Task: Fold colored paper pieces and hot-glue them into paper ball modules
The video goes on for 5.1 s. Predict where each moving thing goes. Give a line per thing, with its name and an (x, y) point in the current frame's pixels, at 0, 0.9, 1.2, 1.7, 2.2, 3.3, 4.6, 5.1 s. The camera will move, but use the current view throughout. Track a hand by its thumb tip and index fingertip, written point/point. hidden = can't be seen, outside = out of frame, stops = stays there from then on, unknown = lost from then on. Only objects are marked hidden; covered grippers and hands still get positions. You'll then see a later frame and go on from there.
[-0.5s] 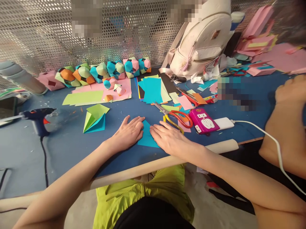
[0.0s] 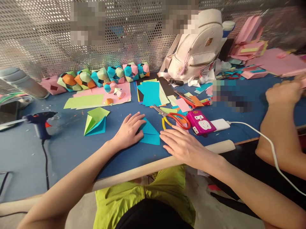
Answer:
folded blue paper: (150, 134) (140, 113) (135, 105) (141, 97) (148, 107) (136, 116) (131, 116) (131, 116)
scissors with yellow and orange handles: (169, 118) (166, 120) (167, 116) (165, 102) (164, 106) (160, 113) (160, 132) (160, 132)
left hand: (141, 130)/(146, 124) (132, 118)/(130, 118) (123, 114)/(126, 113) (130, 115)/(133, 115) (141, 125)/(145, 119) (133, 118)/(131, 120) (129, 116)/(128, 118) (129, 116)/(128, 118)
right hand: (165, 143)/(159, 138) (170, 124)/(168, 121) (172, 122)/(171, 117) (159, 105)/(161, 104) (153, 114)/(161, 109) (153, 124)/(157, 109) (157, 144)/(154, 130) (157, 140)/(155, 131)

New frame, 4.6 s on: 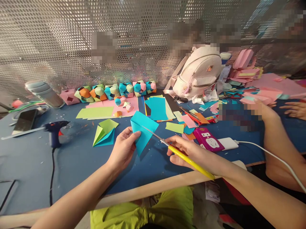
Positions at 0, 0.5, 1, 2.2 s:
left hand: (142, 131)/(140, 132) (142, 131)/(140, 132) (142, 131)/(140, 132) (147, 135)/(145, 134)
right hand: (168, 160)/(163, 145) (167, 155)/(164, 146) (167, 158)/(163, 146) (160, 158)/(158, 146)

